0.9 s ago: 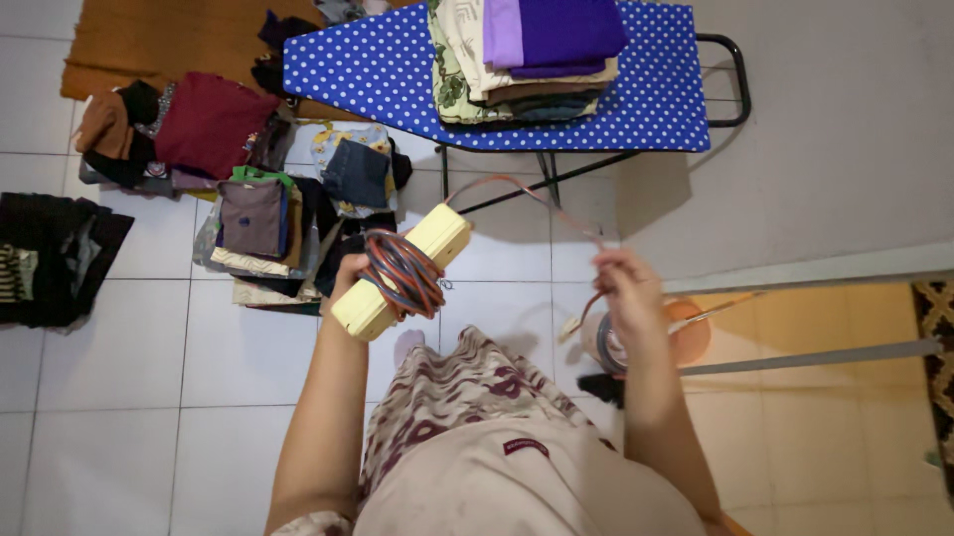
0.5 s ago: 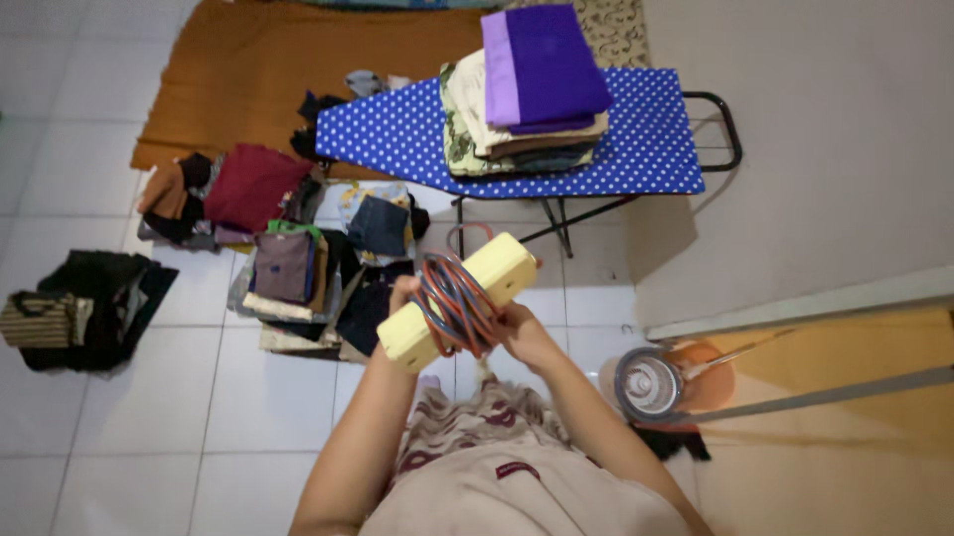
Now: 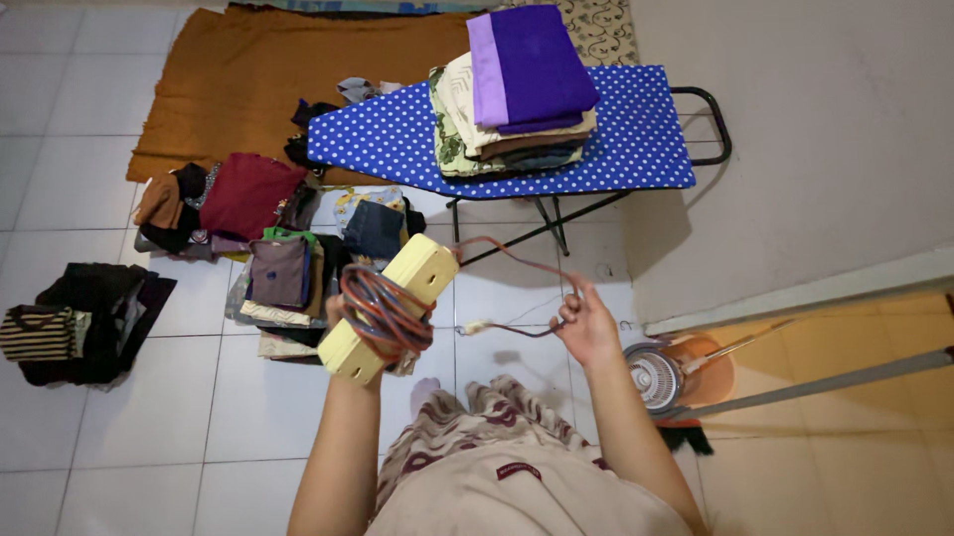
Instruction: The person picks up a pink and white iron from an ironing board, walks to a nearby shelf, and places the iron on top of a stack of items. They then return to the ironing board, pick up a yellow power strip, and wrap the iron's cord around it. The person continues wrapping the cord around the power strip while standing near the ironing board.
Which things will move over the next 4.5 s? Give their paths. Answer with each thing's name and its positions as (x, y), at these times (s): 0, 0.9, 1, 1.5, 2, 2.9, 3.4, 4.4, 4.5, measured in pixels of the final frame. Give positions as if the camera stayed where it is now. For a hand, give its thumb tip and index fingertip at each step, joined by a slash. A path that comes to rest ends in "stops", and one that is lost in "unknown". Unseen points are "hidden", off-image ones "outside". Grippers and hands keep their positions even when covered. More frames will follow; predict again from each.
yellow power strip with cord: (388, 311) (404, 303) (412, 309) (390, 356) (296, 357) (257, 325) (175, 317) outside outside
left hand: (351, 299)/(405, 280) (363, 290)/(412, 276) (376, 294)/(421, 279) (350, 351)/(415, 312) (295, 350)/(301, 305) (211, 326)/(245, 272) (177, 316)/(161, 292) outside outside
right hand: (591, 281)/(574, 276) (591, 313)/(589, 284) (593, 308)/(599, 284) (625, 281)/(619, 284) (548, 256)/(537, 242) (301, 283)/(304, 277) (191, 284)/(191, 276) outside outside

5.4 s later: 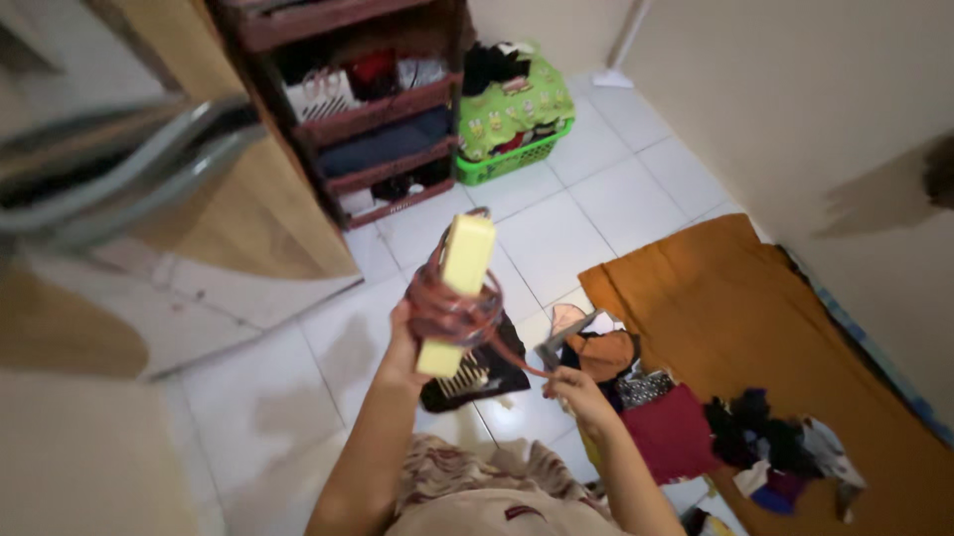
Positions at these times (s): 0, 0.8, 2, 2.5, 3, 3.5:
yellow power strip with cord: (456, 296) (438, 261) (524, 297) (504, 317) (515, 331) (516, 295)
left hand: (420, 307)/(454, 298) (446, 263)/(416, 244) (495, 282)/(519, 296) (472, 280)/(505, 281) (521, 319)/(518, 319) (500, 279)/(508, 277)
right hand: (550, 386)/(549, 388) (526, 255)/(538, 257) (557, 282)/(542, 274) (534, 318)/(529, 309) (561, 236)/(574, 235) (532, 295)/(522, 293)

